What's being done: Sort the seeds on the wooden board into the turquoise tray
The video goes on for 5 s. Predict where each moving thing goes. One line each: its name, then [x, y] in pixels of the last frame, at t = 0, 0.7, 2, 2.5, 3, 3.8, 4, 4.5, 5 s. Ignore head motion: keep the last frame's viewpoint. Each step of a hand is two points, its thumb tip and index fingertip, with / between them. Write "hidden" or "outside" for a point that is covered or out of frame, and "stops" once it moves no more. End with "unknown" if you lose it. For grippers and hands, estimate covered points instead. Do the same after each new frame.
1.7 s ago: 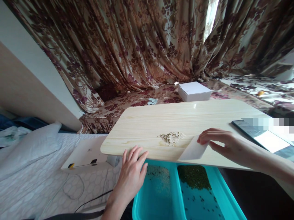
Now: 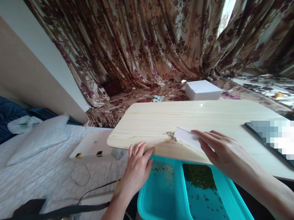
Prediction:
white paper card: [189, 137] [188, 140] [188, 149] [186, 147] [183, 151] [181, 149] [182, 148] [186, 146] [183, 149]
right hand: [200, 138]/[189, 132] [201, 141]/[187, 135] [202, 148]/[187, 141] [199, 147]/[186, 141] [195, 148]/[183, 141] [194, 144]/[182, 143] [194, 144]/[182, 141] [200, 145]/[186, 139] [196, 147]/[181, 140]

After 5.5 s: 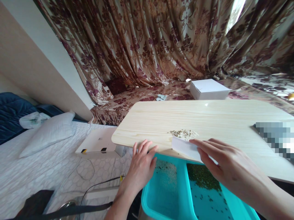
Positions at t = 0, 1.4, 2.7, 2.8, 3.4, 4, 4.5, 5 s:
white paper card: [187, 149] [195, 141] [199, 140] [199, 140] [200, 140] [185, 142] [192, 145] [169, 152]
left hand: [152, 155]/[158, 147] [153, 155]/[158, 148] [166, 147]/[162, 137] [162, 149]/[159, 139] [155, 155]/[155, 146] [154, 155]/[155, 146] [154, 155]/[155, 145] [151, 155]/[154, 146]
right hand: [200, 147]/[187, 141] [209, 140]/[196, 135] [216, 139]/[202, 139] [216, 140]/[201, 140] [217, 138]/[204, 137] [202, 137]/[190, 139] [208, 140]/[197, 142] [184, 138]/[174, 142]

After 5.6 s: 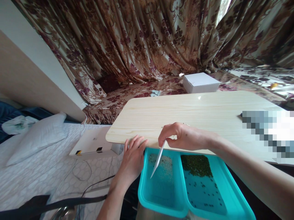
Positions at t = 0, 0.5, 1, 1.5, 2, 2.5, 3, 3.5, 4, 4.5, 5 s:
white paper card: [158, 159] [170, 158] [181, 158] [212, 176] [207, 132] [190, 135] [170, 151] [177, 134] [185, 150] [204, 127] [210, 130]
right hand: [170, 141]/[159, 149] [182, 140]/[171, 149] [192, 139]/[182, 147] [219, 150]/[213, 162] [228, 134]/[215, 131] [204, 135]/[189, 132] [189, 157]/[176, 158] [190, 136]/[180, 136] [204, 157]/[185, 152] [224, 129]/[210, 127] [226, 133]/[211, 129]

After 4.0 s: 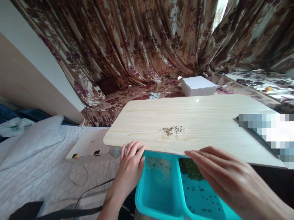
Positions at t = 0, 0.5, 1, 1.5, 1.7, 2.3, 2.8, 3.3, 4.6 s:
white paper card: [181, 154] [200, 130] [206, 133] [218, 135] [226, 144] [197, 148] [193, 151] [190, 150] [184, 151]
right hand: [200, 161]/[182, 156] [220, 132]/[207, 131] [222, 136]/[208, 132] [228, 133]/[218, 126] [236, 135]/[226, 126] [206, 141]/[202, 134] [201, 142]/[196, 135] [196, 142]/[192, 135] [188, 141]/[183, 134]

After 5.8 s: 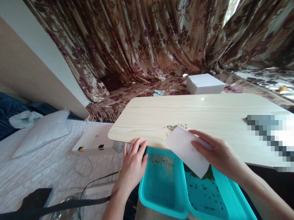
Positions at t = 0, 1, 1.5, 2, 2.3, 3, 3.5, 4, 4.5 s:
white paper card: [188, 150] [154, 147] [182, 162] [203, 142] [197, 130] [224, 145] [210, 148] [197, 153] [198, 156]
left hand: [143, 152]/[147, 142] [137, 152]/[141, 143] [142, 151]/[145, 142] [153, 151]/[158, 142] [152, 151]/[157, 142] [152, 151]/[158, 143] [152, 151]/[158, 143] [150, 150]/[155, 141] [149, 151]/[153, 142]
right hand: [191, 141]/[185, 134] [165, 136]/[156, 140] [197, 149]/[186, 157] [225, 140]/[214, 142] [213, 126]/[202, 128] [236, 135]/[225, 129] [222, 140]/[216, 136] [205, 143]/[200, 139] [204, 146]/[198, 140]

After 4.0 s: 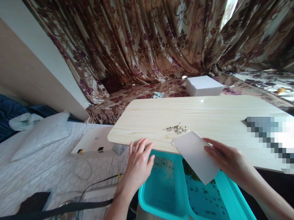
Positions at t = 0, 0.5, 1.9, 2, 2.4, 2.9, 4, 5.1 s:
white paper card: [197, 155] [197, 159] [202, 129] [200, 129] [205, 136] [203, 134] [206, 132] [201, 131]
right hand: [204, 146]/[200, 141] [203, 148]/[197, 142] [216, 128]/[204, 127] [212, 128]/[202, 128] [226, 135]/[212, 135] [220, 132]/[208, 133] [223, 131]/[211, 132] [218, 129]/[206, 130]

